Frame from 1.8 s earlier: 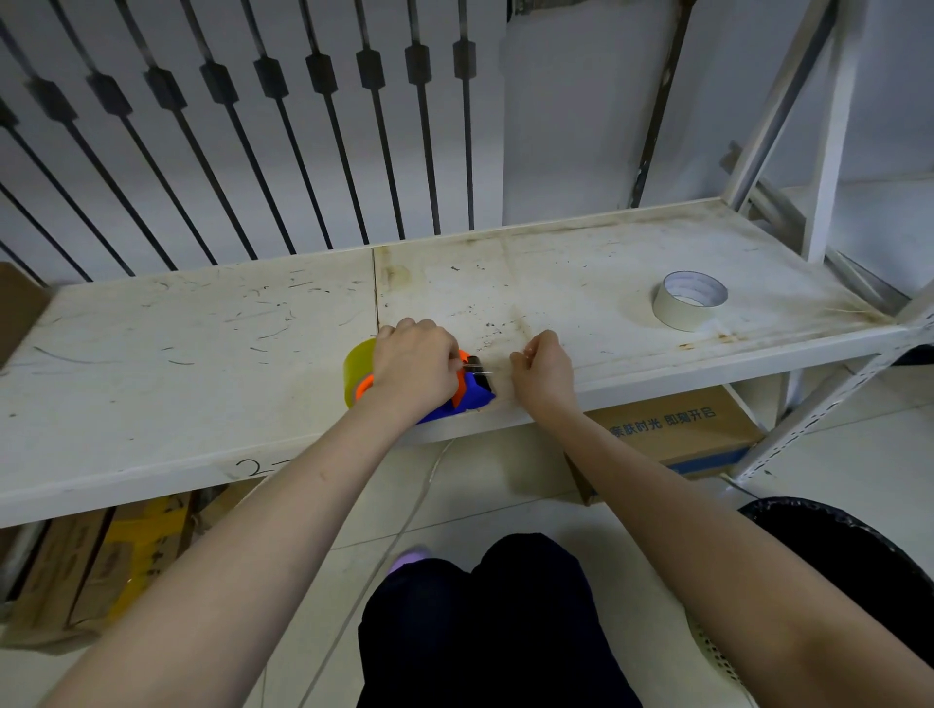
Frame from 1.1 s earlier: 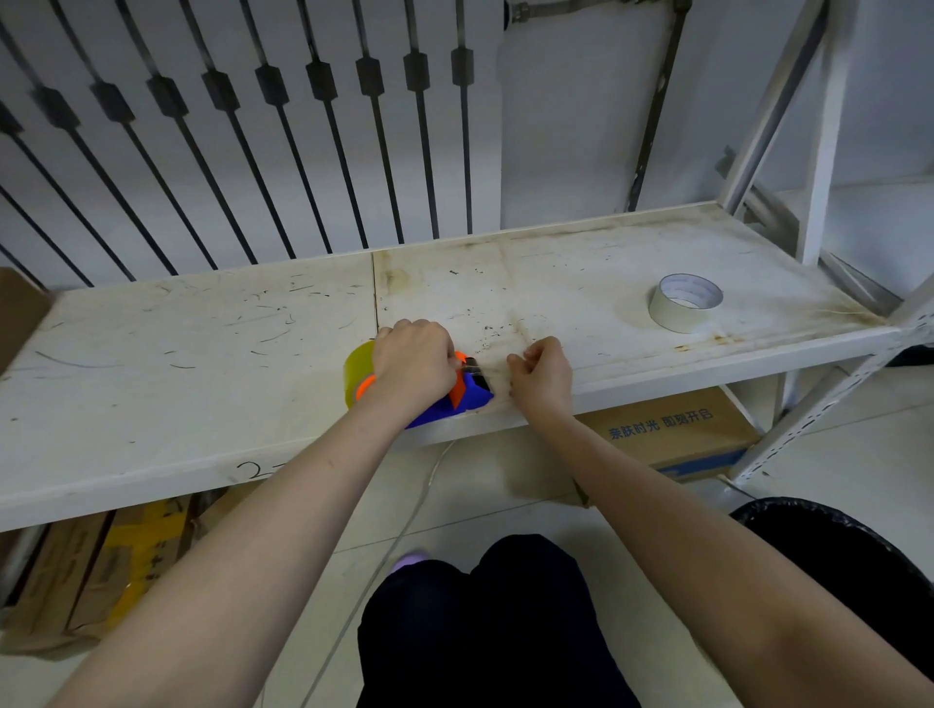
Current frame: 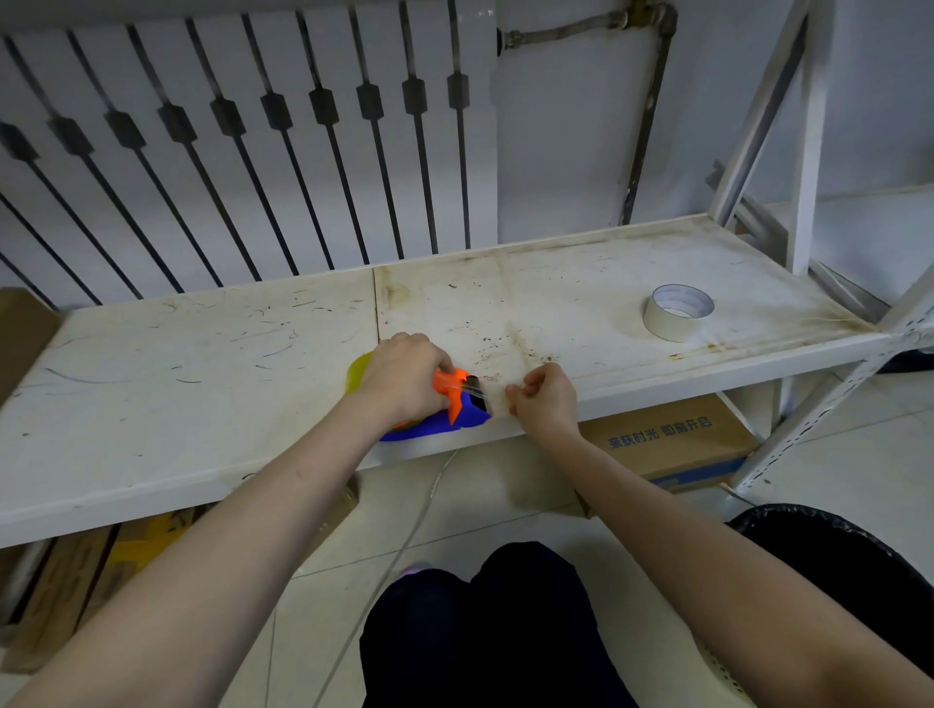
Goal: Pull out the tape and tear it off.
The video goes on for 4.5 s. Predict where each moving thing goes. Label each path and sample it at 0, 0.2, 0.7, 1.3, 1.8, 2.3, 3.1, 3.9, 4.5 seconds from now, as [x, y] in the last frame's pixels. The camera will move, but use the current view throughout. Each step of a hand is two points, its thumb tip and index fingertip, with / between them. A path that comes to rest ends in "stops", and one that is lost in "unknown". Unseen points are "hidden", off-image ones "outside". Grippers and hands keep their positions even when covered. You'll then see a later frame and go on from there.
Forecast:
left hand: [448, 395]/[455, 365] [438, 384]/[449, 380] [429, 400]/[434, 399] [458, 376]/[450, 380] [459, 374]/[453, 376] [457, 378]/[452, 372] [437, 358]/[441, 362] [454, 373]/[449, 369] [460, 383]/[466, 383]
right hand: [514, 385]/[527, 383] [513, 385]/[526, 382] [525, 355]/[534, 354] [524, 366]/[535, 364] [520, 376]/[531, 373] [539, 367]/[548, 371] [508, 363]/[545, 343] [537, 373]/[554, 368] [531, 404]/[548, 396]

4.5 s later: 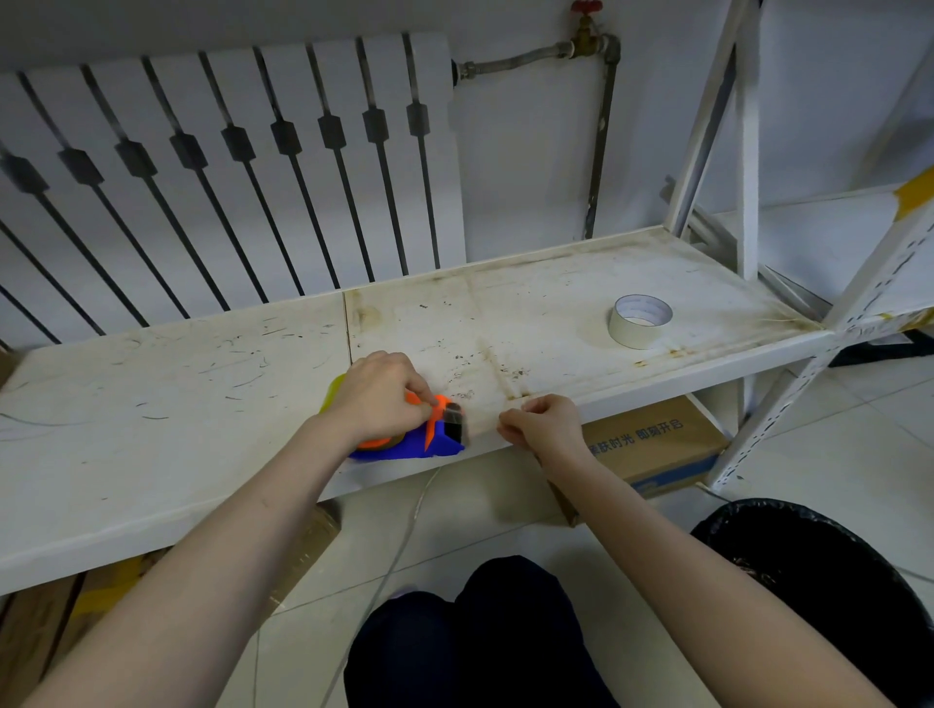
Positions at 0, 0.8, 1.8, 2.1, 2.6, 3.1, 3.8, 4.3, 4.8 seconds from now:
left hand: [432, 403]/[438, 403] [425, 409]/[417, 420] [436, 409]/[436, 401] [434, 401]/[436, 398] [437, 403]/[432, 395] [439, 406]/[432, 400] [461, 445]/[441, 394] [459, 445]/[443, 392] [451, 435]/[441, 414]
right hand: [504, 419]/[519, 410] [503, 436]/[519, 429] [507, 423]/[518, 419] [513, 421]/[517, 409] [507, 417]/[501, 402] [509, 407]/[513, 406] [490, 415]/[521, 403] [514, 422]/[521, 422] [514, 427]/[518, 424]

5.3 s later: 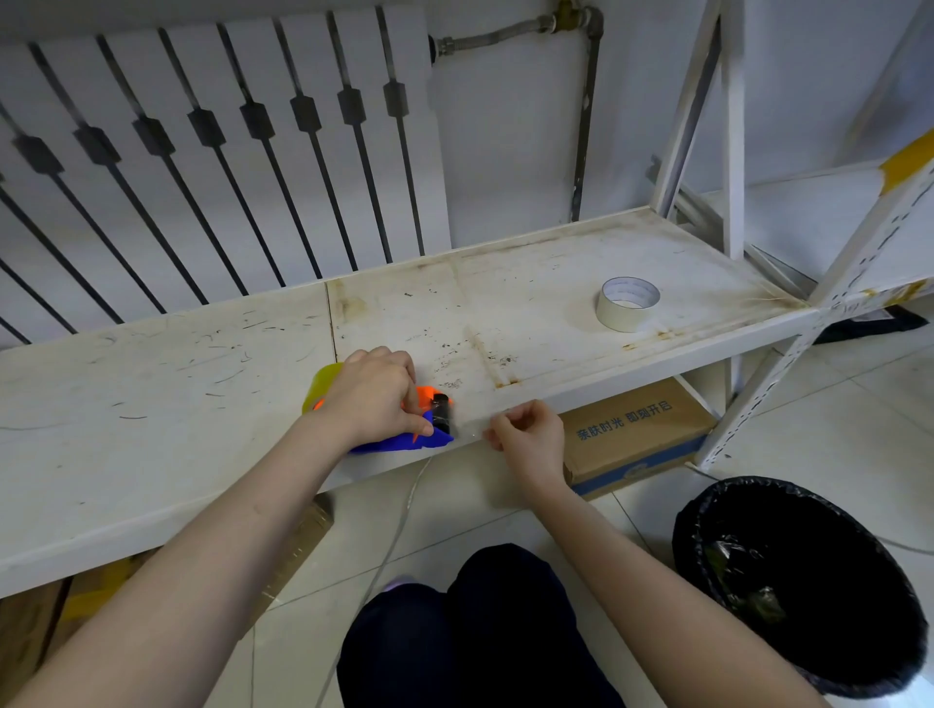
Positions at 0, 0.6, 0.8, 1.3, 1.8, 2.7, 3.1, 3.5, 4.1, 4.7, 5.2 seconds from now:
orange and blue tape dispenser with yellowish tape roll: [381, 412] [382, 409] [384, 408] [384, 409] [385, 409] [388, 403] [392, 404] [394, 395] [382, 390] [376, 385] [366, 384]
left hand: [441, 423]/[424, 414] [440, 413]/[430, 392] [437, 403]/[425, 384] [420, 391]/[423, 388] [422, 390]/[421, 385] [460, 421]/[428, 394] [460, 414]/[434, 381] [455, 398]/[431, 361] [439, 394]/[411, 345] [420, 385]/[389, 339] [399, 383]/[370, 335]
right hand: [500, 421]/[507, 420] [506, 394]/[519, 391] [506, 392]/[513, 389] [504, 396]/[510, 395] [506, 397]/[511, 396] [511, 381]/[520, 390] [516, 373]/[526, 384] [512, 351]/[526, 362] [489, 318]/[502, 328] [466, 314]/[477, 324] [421, 340]/[434, 351]

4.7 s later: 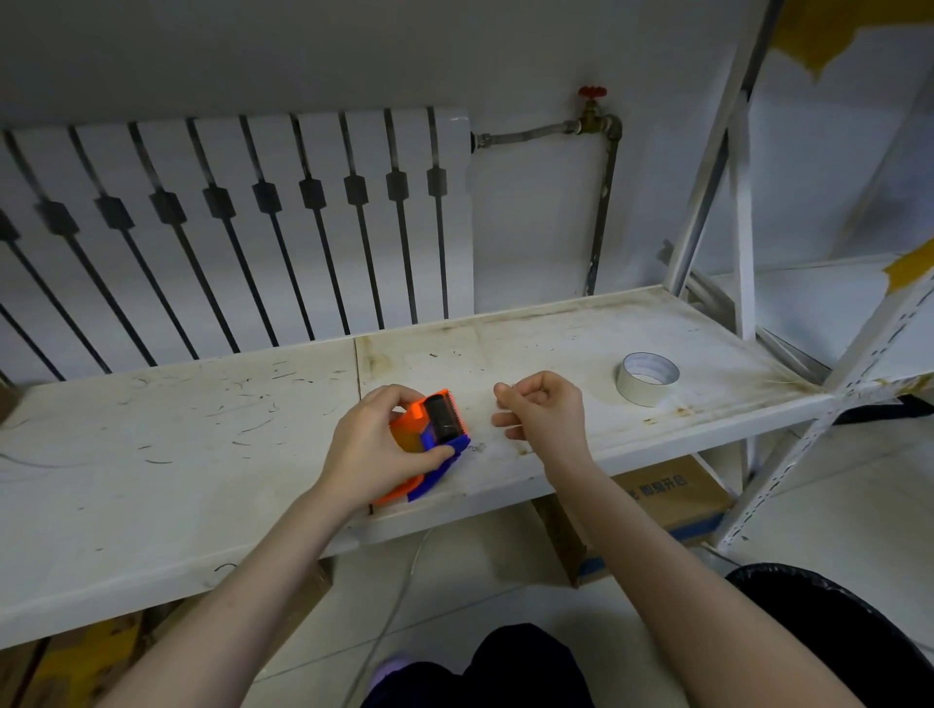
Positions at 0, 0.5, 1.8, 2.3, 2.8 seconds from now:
orange and blue tape dispenser with yellowish tape roll: [412, 448] [403, 447] [403, 433] [489, 404] [542, 398]
left hand: [455, 451]/[428, 404] [435, 448]/[410, 398] [413, 448]/[365, 391] [425, 445]/[410, 423] [438, 415]/[432, 401]
right hand: [501, 384]/[511, 394] [455, 406]/[467, 416] [401, 461]/[418, 431] [510, 405]/[514, 395] [557, 388]/[569, 388]

